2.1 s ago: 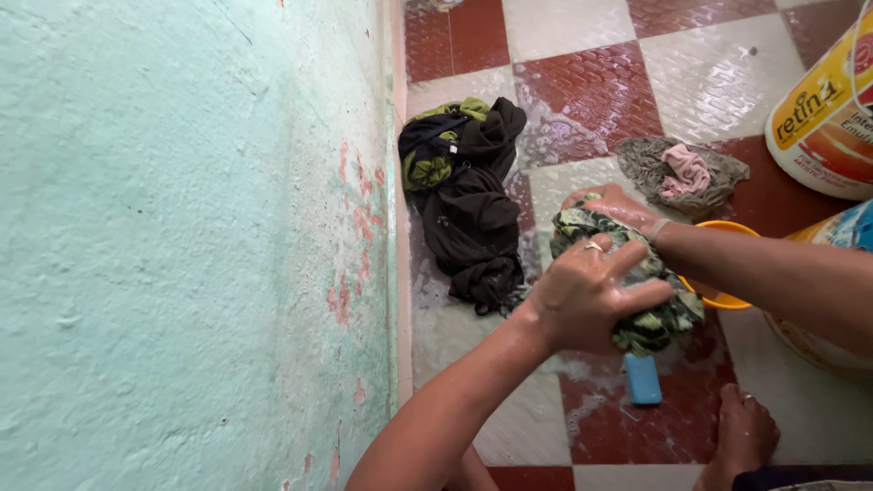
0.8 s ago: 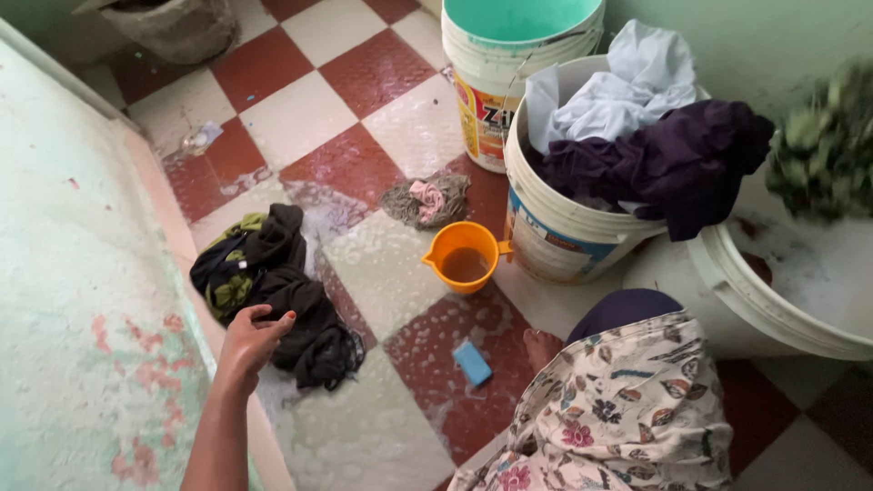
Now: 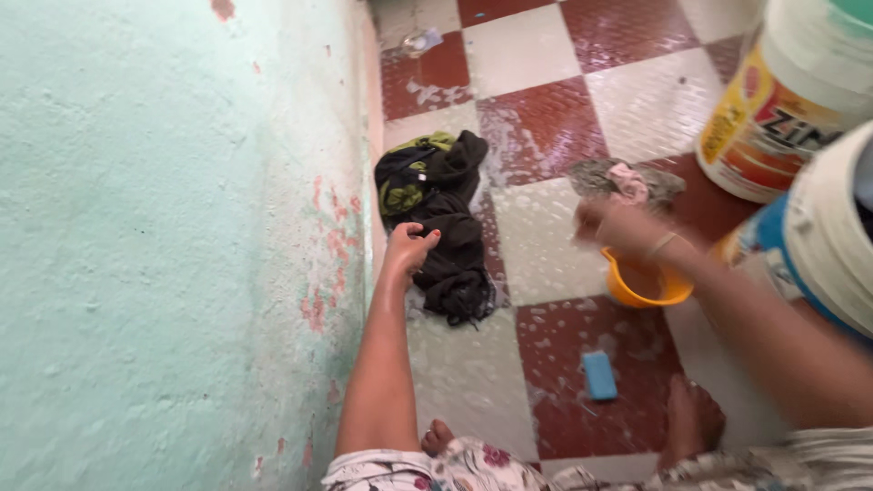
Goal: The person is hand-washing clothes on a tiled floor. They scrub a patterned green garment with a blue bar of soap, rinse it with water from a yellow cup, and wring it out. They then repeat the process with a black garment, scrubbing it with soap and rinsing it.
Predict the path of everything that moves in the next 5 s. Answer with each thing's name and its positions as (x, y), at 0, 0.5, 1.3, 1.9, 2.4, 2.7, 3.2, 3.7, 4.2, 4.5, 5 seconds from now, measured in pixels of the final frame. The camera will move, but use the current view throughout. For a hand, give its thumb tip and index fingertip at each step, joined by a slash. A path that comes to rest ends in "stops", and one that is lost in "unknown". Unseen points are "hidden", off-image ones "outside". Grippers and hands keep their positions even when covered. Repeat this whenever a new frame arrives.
black garment: (453, 239) (453, 239) (430, 215) (472, 188) (482, 223) (488, 211) (497, 206) stops
blue soap bar: (599, 375) (569, 350) (468, 211) (521, 116) (525, 259) (559, 291) (556, 339) stops
yellow plastic cup: (648, 277) (648, 277) (648, 277) (648, 277) (648, 277) (648, 277) (648, 277) (648, 277) (648, 277) (648, 277) (651, 253)
left hand: (439, 234)/(420, 230) (431, 243)/(416, 243) (428, 263)/(400, 242) (446, 208)/(444, 209) (451, 240)/(439, 232) (472, 273)/(470, 251) (483, 294)/(485, 267) (520, 242)/(529, 244) (488, 247)/(484, 228) (493, 237)/(496, 210) (459, 269)/(469, 237)
right hand: (569, 224)/(575, 215) (562, 339)/(566, 318) (454, 212)/(455, 204) (517, 115)/(526, 106) (541, 229)/(529, 249) (560, 252)/(552, 278) (672, 250)/(663, 241) (531, 224)/(537, 222) (595, 268)/(607, 249) (620, 266)/(619, 262) (626, 270)/(626, 268)

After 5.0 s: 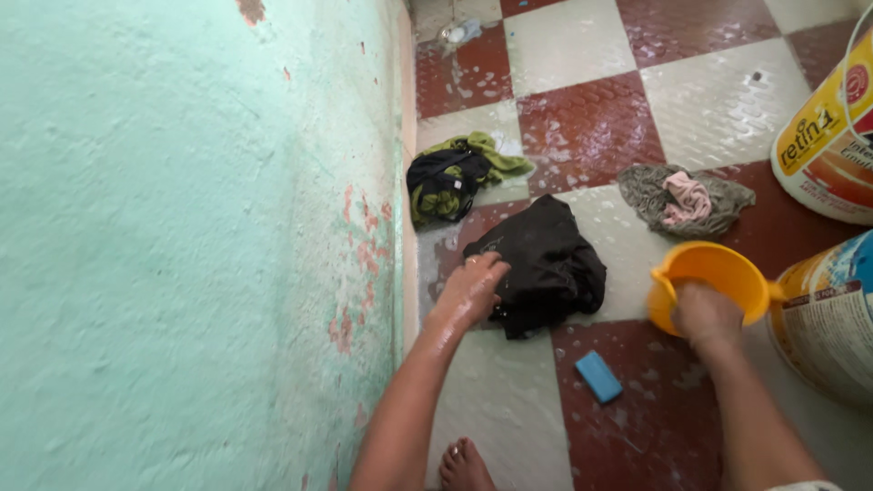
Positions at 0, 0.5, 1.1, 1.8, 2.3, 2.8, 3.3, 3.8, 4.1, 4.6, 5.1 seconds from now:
black garment: (540, 265) (540, 265) (540, 265) (529, 268) (543, 237) (570, 218) (554, 248) (535, 250) (538, 262) (552, 265) (560, 273)
blue soap bar: (597, 376) (597, 376) (597, 376) (597, 376) (597, 376) (597, 376) (585, 360) (571, 222) (538, 281) (528, 274) hidden
yellow plastic cup: (709, 288) (514, 316) (430, 311) (438, 383) stops
left hand: (494, 301)/(506, 267) (495, 339)/(496, 329) (481, 334)/(476, 324) (467, 361)/(448, 340) (516, 243)/(519, 237) (506, 254)/(515, 239) (519, 312)/(498, 283) (520, 313)/(506, 310) (519, 325)/(487, 301) (534, 388)/(540, 376) (546, 381)/(513, 349)
right hand: (678, 304)/(678, 301) (575, 325)/(562, 305) (501, 240)/(504, 235) (516, 266)/(530, 255) (586, 255)/(592, 206) (606, 162)/(615, 120) (569, 379)/(579, 346) (559, 240)/(565, 233) (550, 301)/(533, 302) (543, 289)/(530, 290) (533, 321)/(512, 292)

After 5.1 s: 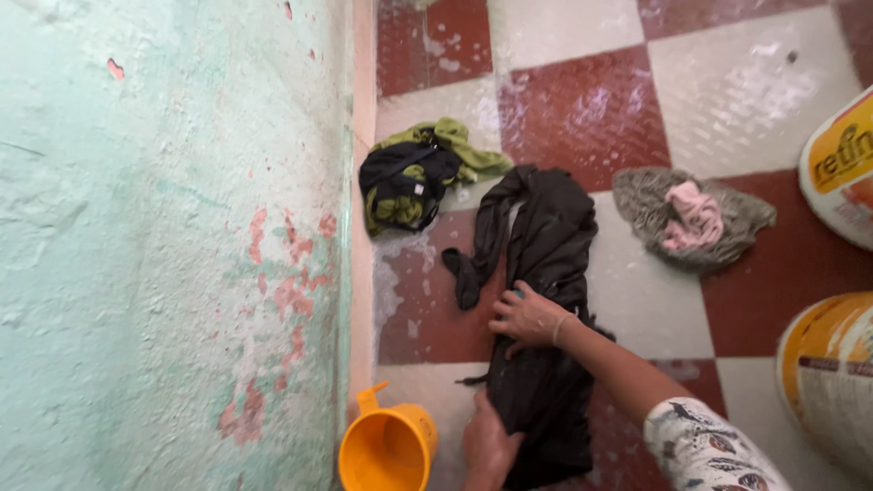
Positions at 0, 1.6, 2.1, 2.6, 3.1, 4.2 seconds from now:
black garment: (543, 307) (540, 295) (524, 290) (535, 302) (519, 327) (535, 314)
blue soap bar: hidden (652, 213) (590, 209) (568, 317) (532, 361) (631, 154)
left hand: (518, 430)/(483, 388) (499, 404)/(487, 351) (491, 436)/(499, 419) (498, 450)/(492, 448) (512, 356)/(500, 295) (551, 381)/(551, 322)
right hand: (507, 361)/(484, 324) (626, 227)/(623, 211) (563, 232)/(576, 224) (583, 339)/(562, 330) (552, 377)/(538, 370) (600, 162)/(616, 150)

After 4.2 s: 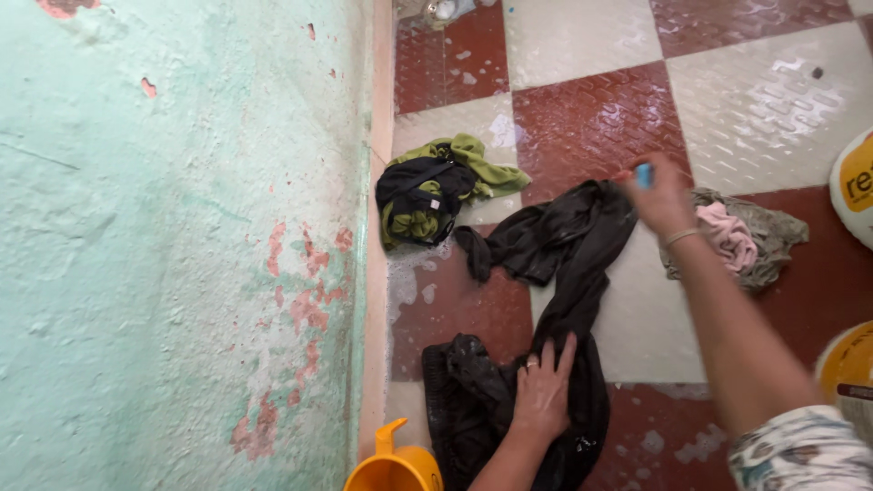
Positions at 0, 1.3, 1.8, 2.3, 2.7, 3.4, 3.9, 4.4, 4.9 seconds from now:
black garment: (546, 334) (550, 341) (538, 370) (540, 359) (543, 340) (526, 348) (512, 383) (488, 479) (480, 422)
blue soap bar: (644, 176) (529, 292) (569, 267) (572, 256) (615, 204) (687, 352) stops
left hand: (561, 404)/(562, 342) (515, 404)/(521, 385) (508, 428)/(515, 429) (508, 427)/(518, 425) (511, 429)/(514, 420) (509, 426)/(516, 423) (541, 426)/(524, 408) (450, 360)/(489, 350) (462, 358)/(499, 338)
right hand: (613, 183)/(628, 171) (533, 322)/(527, 312) (569, 300)/(564, 290) (573, 291)/(569, 283) (588, 230)/(593, 213) (514, 282)/(515, 255) (549, 325)/(563, 312) (450, 439)/(460, 424) (471, 336)/(469, 332)

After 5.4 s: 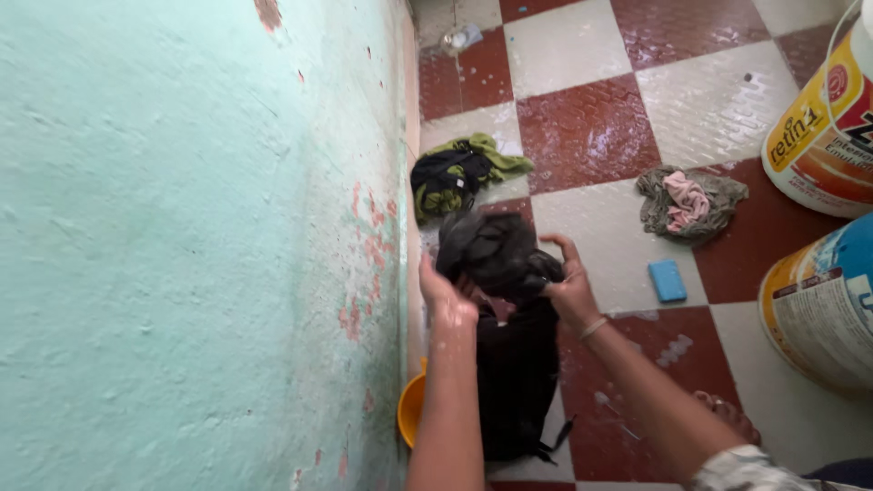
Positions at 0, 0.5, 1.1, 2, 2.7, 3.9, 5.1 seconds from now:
black garment: (505, 300) (526, 286) (535, 233) (551, 268) (515, 239) (541, 306) (547, 324)
left hand: (426, 249)/(463, 244) (488, 258)/(513, 248) (490, 202)/(529, 185) (549, 299)/(523, 285) (552, 288)/(499, 240) (560, 339)/(541, 310) (541, 371)/(520, 296)
right hand: (525, 288)/(525, 249) (484, 233)/(487, 224) (584, 251)/(564, 248) (608, 219)/(605, 217) (526, 271)/(536, 233) (552, 350)/(548, 310) (580, 344)/(568, 314)

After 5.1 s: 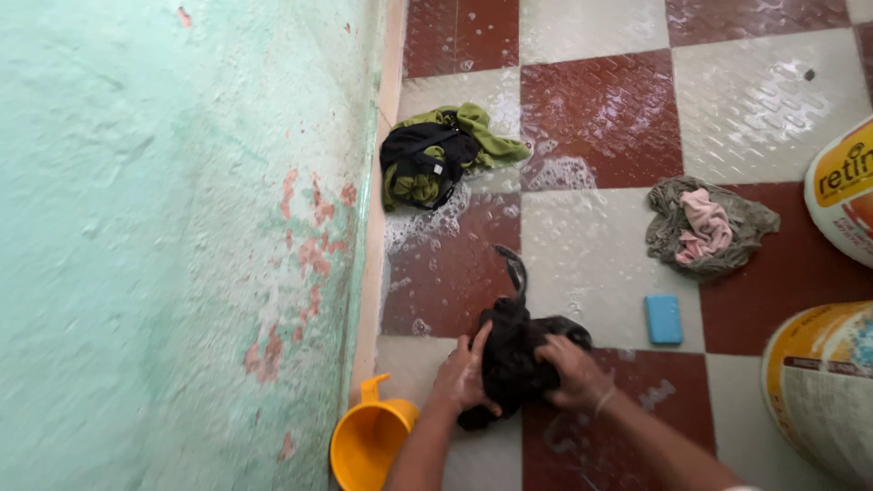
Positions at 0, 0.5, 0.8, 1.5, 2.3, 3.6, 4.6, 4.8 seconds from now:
black garment: (516, 357) (541, 246) (543, 235) (563, 277) (552, 301) (575, 249) (571, 253) (588, 251)
blue soap bar: (663, 319) (663, 319) (590, 297) (669, 203) (605, 249) (486, 298) (641, 170) (494, 323)
left hand: (499, 413)/(489, 321) (459, 353)/(431, 340) (492, 351)/(474, 292) (501, 405)/(519, 362) (500, 411)/(510, 376) (521, 403)/(524, 363) (473, 353)/(470, 315) (456, 342)/(465, 320)
right hand: (550, 382)/(541, 348) (642, 279)/(677, 253) (586, 309)/(587, 287) (644, 224)/(636, 203) (589, 254)/(618, 238) (490, 292)/(489, 276) (614, 181)/(619, 171) (514, 314)/(511, 303)

